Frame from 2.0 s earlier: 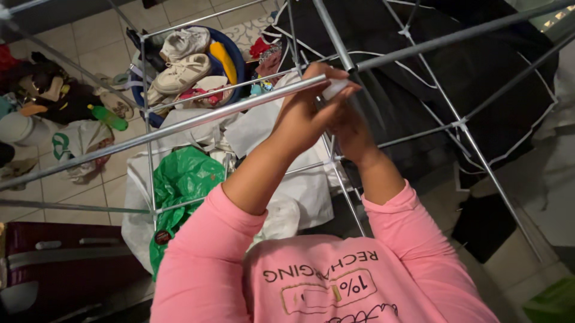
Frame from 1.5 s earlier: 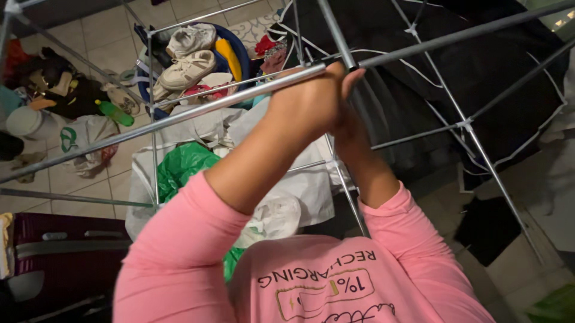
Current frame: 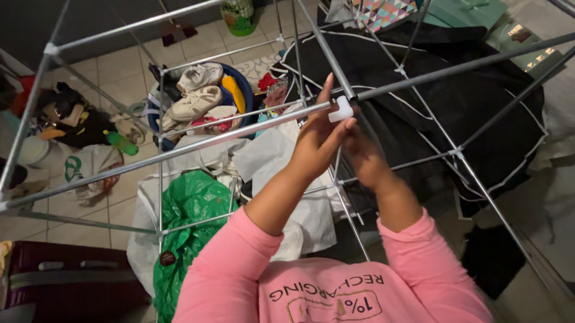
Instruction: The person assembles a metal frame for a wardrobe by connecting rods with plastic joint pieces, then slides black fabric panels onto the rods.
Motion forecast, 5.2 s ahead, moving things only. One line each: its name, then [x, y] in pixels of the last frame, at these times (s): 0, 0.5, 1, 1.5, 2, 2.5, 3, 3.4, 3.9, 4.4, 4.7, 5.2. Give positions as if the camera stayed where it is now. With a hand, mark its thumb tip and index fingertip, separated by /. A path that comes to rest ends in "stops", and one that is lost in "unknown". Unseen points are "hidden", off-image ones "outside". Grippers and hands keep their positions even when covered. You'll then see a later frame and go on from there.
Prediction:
white plastic connector: [341, 110] [347, 116] [350, 116] [349, 112] [357, 109] [355, 123] [354, 118] [356, 117] [356, 117] [360, 117] [364, 120] [365, 116]
silver metal rod: [467, 66] [467, 66] [467, 66] [467, 66] [466, 60] [462, 78] [463, 79] [462, 78] [473, 72] [483, 78] [488, 84] [489, 77]
silver metal rod: [324, 47] [318, 44] [319, 49] [323, 49] [325, 42] [328, 54] [330, 54] [333, 57] [324, 46] [341, 39] [343, 35] [341, 27]
left hand: [351, 125]/[328, 78] [353, 130]/[349, 117] [354, 131]/[356, 123] [353, 126]/[358, 116] [307, 54]/[321, 55] [332, 50]/[340, 62] [342, 56]/[344, 68] [340, 54]/[344, 62] [334, 83]/[340, 67] [340, 96]/[361, 102] [343, 100]/[364, 107] [345, 95]/[366, 104]
right hand: [347, 141]/[343, 121] [338, 60]/[342, 52] [326, 76]/[333, 62] [329, 72]/[336, 57] [390, 94]/[389, 88] [392, 81]/[384, 74] [380, 78]/[374, 71] [404, 83]/[398, 73] [481, 66]/[458, 63] [496, 74]/[466, 86] [499, 82]/[470, 94] [500, 80]/[469, 90]

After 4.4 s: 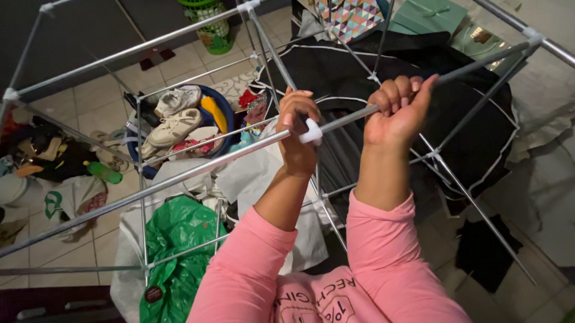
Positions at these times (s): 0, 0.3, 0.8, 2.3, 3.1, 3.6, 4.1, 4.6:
silver metal rod: [427, 84] [431, 90] [431, 83] [443, 73] [425, 87] [416, 93] [416, 95] [414, 101]
silver metal rod: [279, 65] [281, 61] [278, 55] [305, 46] [294, 48] [289, 50] stops
right hand: [441, 79]/[415, 92] [444, 87]/[420, 99] [444, 84]/[419, 96] [456, 76]/[428, 88] [455, 83]/[426, 99] [455, 86]/[426, 101] [455, 88]/[425, 103] [455, 91]/[428, 106]

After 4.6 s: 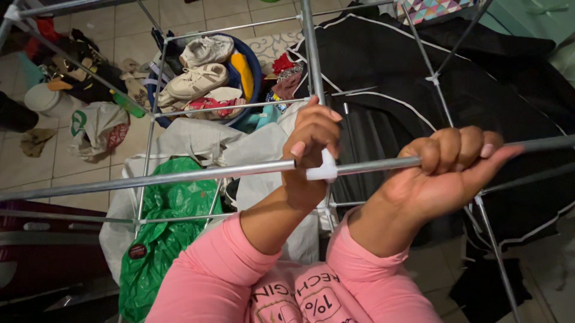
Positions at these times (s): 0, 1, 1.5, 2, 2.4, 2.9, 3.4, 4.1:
white plastic connector: [324, 169] [318, 181] [326, 189] [328, 195] [326, 196] [337, 199] [341, 183] [335, 158]
silver metal rod: [458, 155] [479, 167] [459, 178] [445, 181] [435, 185] [433, 188] [440, 174] [469, 138]
silver metal rod: [315, 74] [299, 87] [308, 91] [314, 96] [314, 97] [322, 99] [328, 91] [317, 67]
left hand: [295, 143]/[331, 153] [310, 167]/[321, 169] [325, 179]/[329, 176] [326, 186]/[327, 183] [325, 187]/[330, 182] [332, 198]/[340, 184] [342, 180]/[345, 164] [323, 99]/[351, 123]
right hand: [517, 155]/[475, 162] [464, 164]/[419, 180] [472, 172]/[426, 189] [480, 175]/[432, 191] [483, 178]/[433, 195] [481, 182]/[435, 200] [474, 169]/[429, 188] [529, 130]/[484, 145]

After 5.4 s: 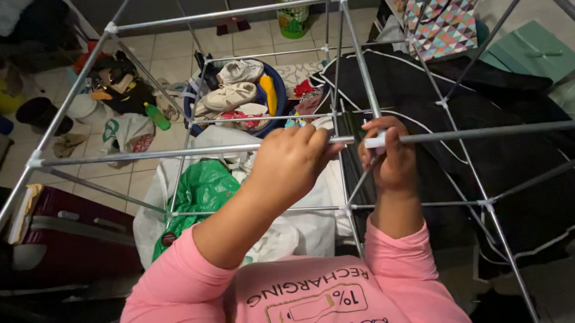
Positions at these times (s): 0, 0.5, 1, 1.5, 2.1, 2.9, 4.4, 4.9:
white plastic connector: [376, 140] [369, 156] [368, 158] [367, 160] [374, 150] [374, 150] [374, 150] hidden
silver metal rod: [196, 151] [196, 165] [194, 165] [190, 169] [192, 162] [196, 173] [217, 148] [217, 148]
silver metal rod: [481, 133] [481, 133] [481, 133] [481, 133] [471, 138] [476, 148] [392, 159] hidden
left hand: [344, 147]/[322, 146] [348, 166]/[327, 165] [345, 167]/[329, 165] [341, 171]/[343, 162] [291, 164]/[261, 157] [269, 175]/[232, 174] [147, 254]/[124, 253] [173, 287]/[168, 291]
right hand: [398, 133]/[371, 129] [380, 140]/[371, 149] [378, 143]/[374, 151] [375, 146]/[374, 154] [530, 157]/[490, 130] outside/[574, 169] unknown

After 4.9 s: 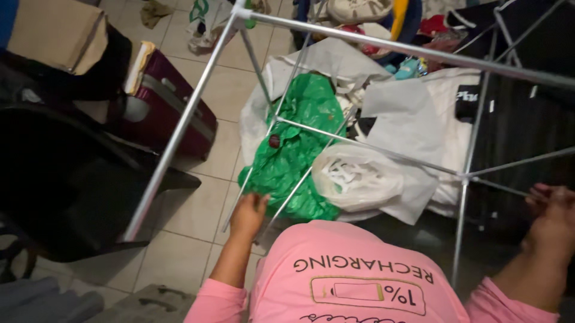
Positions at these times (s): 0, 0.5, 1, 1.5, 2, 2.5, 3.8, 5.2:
loose silver metal rod: [310, 169] [320, 161] [318, 167] [323, 187] [295, 210] [291, 199] [310, 113] [261, 188]
left hand: [268, 198]/[259, 200] [288, 220]/[290, 214] [293, 232]/[293, 231] [300, 260]/[293, 253] [264, 287]/[254, 290] [260, 274]/[251, 280] [294, 180]/[296, 185] [207, 255]/[204, 262]
right hand: [557, 194]/[548, 192] [471, 228]/[491, 225] [465, 260]/[462, 250] [462, 264]/[455, 257] [463, 267]/[456, 267] [464, 273]/[455, 274] [467, 251]/[462, 249] [341, 187]/[346, 159]

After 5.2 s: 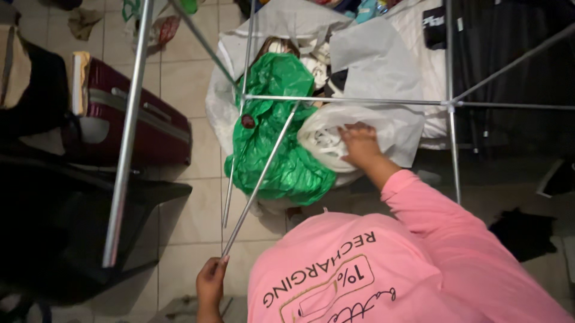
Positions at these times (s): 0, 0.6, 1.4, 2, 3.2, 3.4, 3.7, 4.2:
loose silver metal rod: [261, 179] [271, 169] [300, 102] [295, 114] stops
white plastic joint pieces: hidden hidden hidden hidden [353, 153] [368, 167] [361, 187] [341, 191]
left hand: [227, 258]/[226, 265] [240, 236]/[240, 243] [289, 171]/[273, 158] [335, 157]/[334, 156] [359, 154]/[357, 150] [364, 178]/[363, 169] [362, 203]/[361, 189] [287, 195]/[277, 186]
right hand: [340, 158]/[338, 129] [346, 159]/[348, 141] [344, 168]/[332, 154] [357, 179]/[352, 168] [384, 180]/[381, 167] [384, 172]/[373, 167] [361, 180]/[355, 183] [332, 190]/[336, 189]

